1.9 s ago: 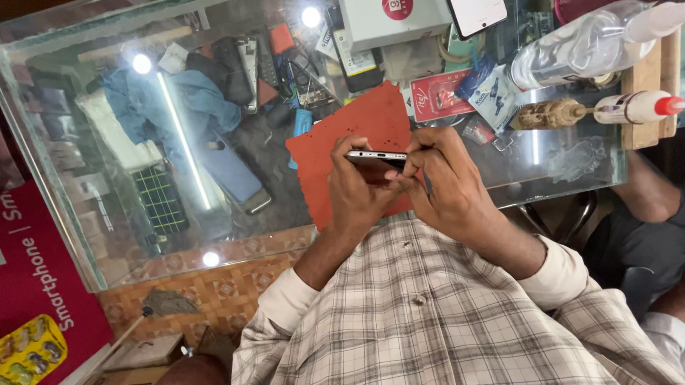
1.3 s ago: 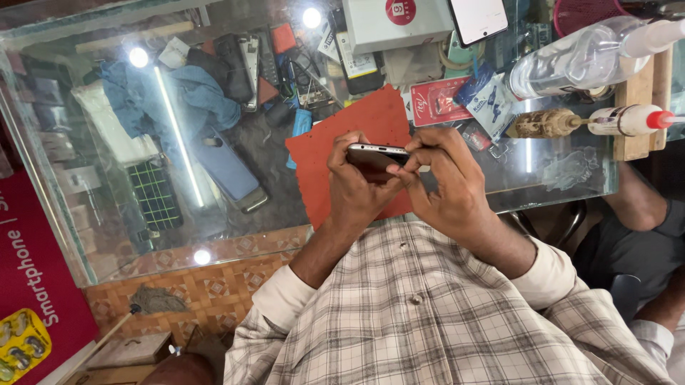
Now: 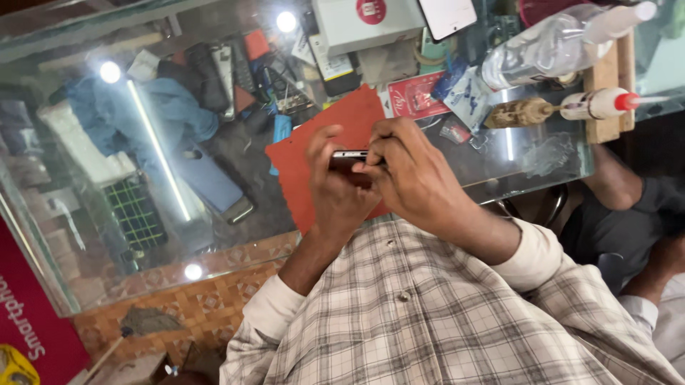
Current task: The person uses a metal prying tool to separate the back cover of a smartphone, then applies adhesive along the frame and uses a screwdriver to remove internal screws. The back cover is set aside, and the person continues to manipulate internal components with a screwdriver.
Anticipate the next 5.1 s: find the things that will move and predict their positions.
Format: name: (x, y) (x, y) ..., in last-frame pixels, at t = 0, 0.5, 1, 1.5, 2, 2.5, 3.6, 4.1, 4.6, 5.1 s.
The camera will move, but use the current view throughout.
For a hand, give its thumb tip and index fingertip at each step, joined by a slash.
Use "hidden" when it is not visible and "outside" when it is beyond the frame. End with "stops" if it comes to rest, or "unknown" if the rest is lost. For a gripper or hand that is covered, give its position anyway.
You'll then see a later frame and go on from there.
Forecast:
rose-gold smartphone: (354, 163) (355, 162) (358, 167) (343, 163) (336, 164) (336, 162) (358, 175) (363, 170) stops
metal tweezers (prying tool): hidden hidden hidden hidden hidden hidden (402, 140) (439, 162) (434, 185) (430, 190)
left hand: (370, 158)/(336, 142) (377, 165)/(357, 158) (374, 164)/(347, 156) (359, 153)/(333, 152) (342, 150)/(322, 153) (331, 141)/(309, 145) (350, 148)/(330, 141) (349, 148)/(329, 141) (360, 156)/(340, 144) (360, 152)/(340, 148)
right hand: (367, 168)/(375, 156) (375, 166)/(383, 153) (383, 179)/(381, 159) outside unknown

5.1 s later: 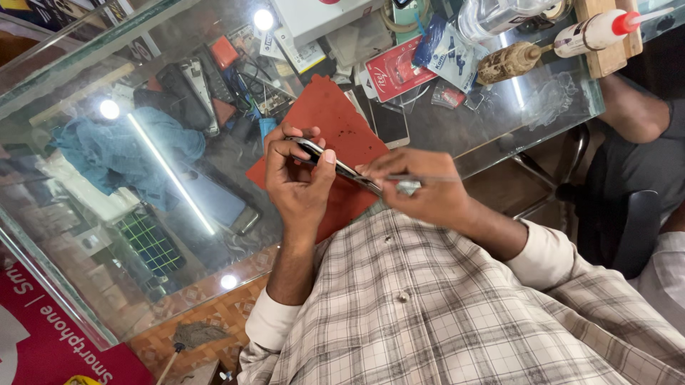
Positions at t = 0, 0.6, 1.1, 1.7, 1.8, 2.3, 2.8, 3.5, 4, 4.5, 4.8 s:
rose-gold smartphone: (338, 170) (342, 172) (344, 170) (337, 174) (339, 174) (337, 175) (334, 177) (343, 182) (347, 187) (347, 185) (357, 183)
metal tweezers (prying tool): (409, 179) (415, 171) (413, 182) (420, 186) (421, 179) (413, 200) (413, 185) (420, 192) (417, 197) (423, 214) (473, 208)
left hand: (330, 153)/(308, 155) (334, 155)/(311, 164) (339, 156)/(317, 164) (350, 171)/(334, 179) (349, 172)/(335, 180) (351, 171)/(335, 183) (349, 175)/(335, 180) (364, 192)/(351, 181) (372, 208)/(351, 193) (382, 199)/(354, 184) (392, 193)/(367, 188)
right hand: (377, 180)/(377, 173) (382, 180)/(380, 175) (385, 182)/(385, 178) (388, 195)/(383, 187) (388, 193)/(382, 186) (383, 202)/(379, 193) (381, 197)/(378, 190) (386, 199)/(384, 190) (387, 205)/(382, 195) (387, 209)/(389, 198) (427, 201)/(435, 195)

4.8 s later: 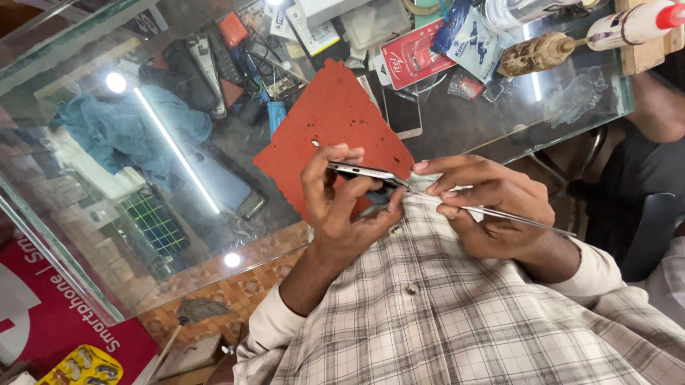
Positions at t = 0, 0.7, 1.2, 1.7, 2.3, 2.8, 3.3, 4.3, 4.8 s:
rose-gold smartphone: (364, 179) (395, 192) (404, 198) (411, 203) (434, 220) (439, 220) (437, 221) (424, 214) (395, 181)
metal tweezers (prying tool): (487, 212) (465, 197) (478, 205) (485, 198) (518, 182) (506, 169) (497, 148) (495, 225) (468, 259)
left hand: (400, 189)/(375, 184) (431, 221)/(374, 165) (432, 231)/(390, 179) (439, 237)/(407, 164) (432, 253)/(427, 175) (424, 254)/(433, 176) (433, 260)/(423, 161) (426, 228)/(392, 170) (426, 243)/(418, 161)
right hand: (437, 202)/(447, 197) (417, 191)/(417, 187) (425, 191)/(427, 190) (437, 189)/(434, 190) (460, 200)/(460, 190) (464, 193)/(454, 186) (463, 182)/(458, 174) (457, 214)/(453, 212) (436, 248)/(424, 241)

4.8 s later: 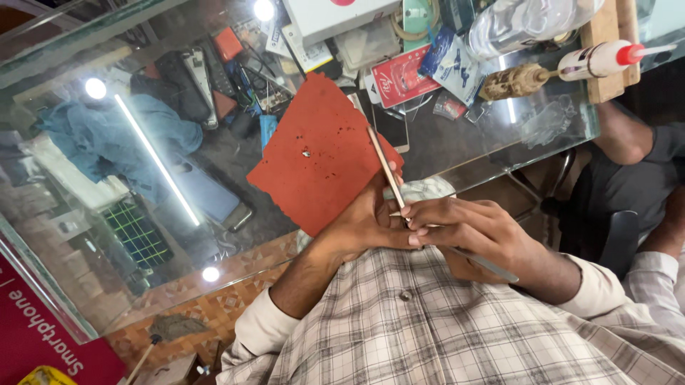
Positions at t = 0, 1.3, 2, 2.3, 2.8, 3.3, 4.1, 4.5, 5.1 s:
rose-gold smartphone: (392, 182) (346, 156) (345, 156) (352, 152) (353, 151) (331, 151) (313, 160) stops
metal tweezers (prying tool): (460, 251) (461, 223) (460, 224) (463, 173) (459, 173) (447, 143) (411, 124) stops
grimy needle-tip squeeze bottle: (515, 81) (515, 81) (515, 81) (515, 81) (515, 81) (515, 81) (507, 90) (424, 176) (418, 192)
left hand: (420, 241)/(410, 167) (407, 197)/(346, 136) (410, 197)/(346, 131) (408, 195)/(336, 128) (403, 194)/(333, 124) (373, 187)/(327, 133) (344, 194)/(294, 142) (347, 200)/(281, 138) (348, 203)/(284, 139)
right hand: (430, 243)/(421, 233) (418, 201)/(425, 199) (411, 192)/(415, 192) (427, 178)/(427, 174) (416, 177)/(418, 172) (428, 149)/(431, 137) (490, 94)/(531, 74) (417, 186)/(426, 139) (417, 201)/(409, 166)

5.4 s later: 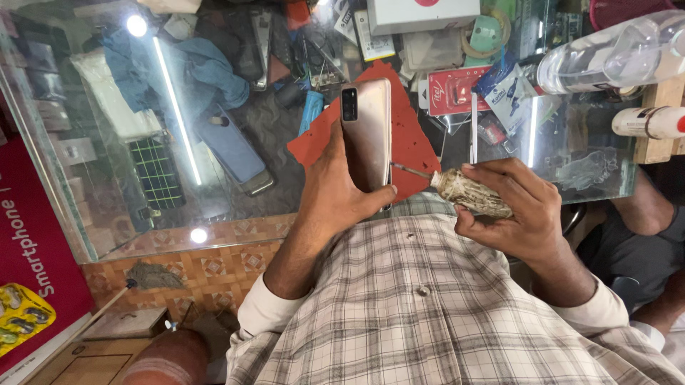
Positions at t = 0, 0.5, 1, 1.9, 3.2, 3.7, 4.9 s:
rose-gold smartphone: (367, 139) (372, 142) (375, 146) (375, 145) (366, 134) (390, 139) (390, 148)
grimy needle-tip squeeze bottle: (471, 194) (475, 192) (478, 176) (485, 169) (511, 153) (555, 132) (562, 128)
left hand: (391, 189)/(341, 102) (394, 195)/(345, 113) (395, 199)/(352, 115) (396, 199)/(349, 114) (393, 183)/(335, 103) (412, 192)/(376, 120) (413, 198)/(379, 123)
right hand: (459, 203)/(467, 168) (461, 202)/(470, 166) (462, 186)/(476, 149) (467, 180)/(482, 142) (495, 164)/(527, 119) (532, 147)/(592, 136) (467, 145)/(485, 138)

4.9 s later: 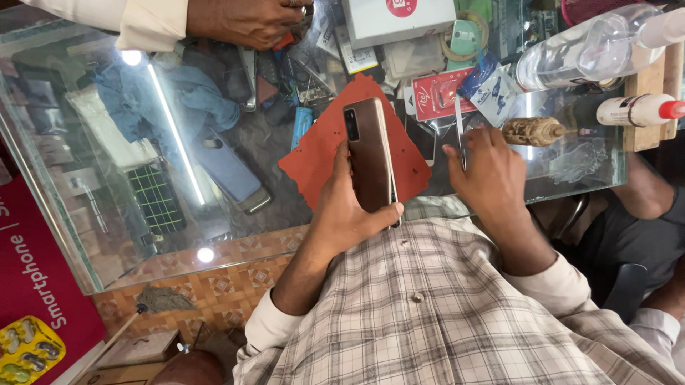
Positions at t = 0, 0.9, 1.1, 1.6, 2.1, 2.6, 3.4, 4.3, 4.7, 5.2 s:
rose-gold smartphone: (371, 159) (374, 153) (374, 154) (379, 156) (390, 161) (392, 165) (398, 195) stops
metal tweezers (prying tool): (460, 133) (470, 193) (466, 199) (466, 207) (469, 203) (480, 192) (472, 177) (472, 207) (470, 187) (483, 208)
left hand: (398, 206)/(359, 136) (409, 202)/(353, 134) (410, 201)/(350, 132) (413, 207)/(357, 134) (422, 212)/(369, 138) (426, 220)/(373, 137) (415, 212)/(385, 128) (409, 205)/(374, 132) (407, 199)/(375, 132) (413, 200)/(379, 133)
right hand: (451, 148)/(468, 139) (439, 188)/(449, 181) (433, 189)/(446, 183) (434, 188)/(445, 183) (441, 182)/(450, 178) (450, 176)/(461, 174) (447, 184)/(454, 172) (441, 196)/(452, 189) (444, 187)/(453, 179) (448, 202)/(461, 188)

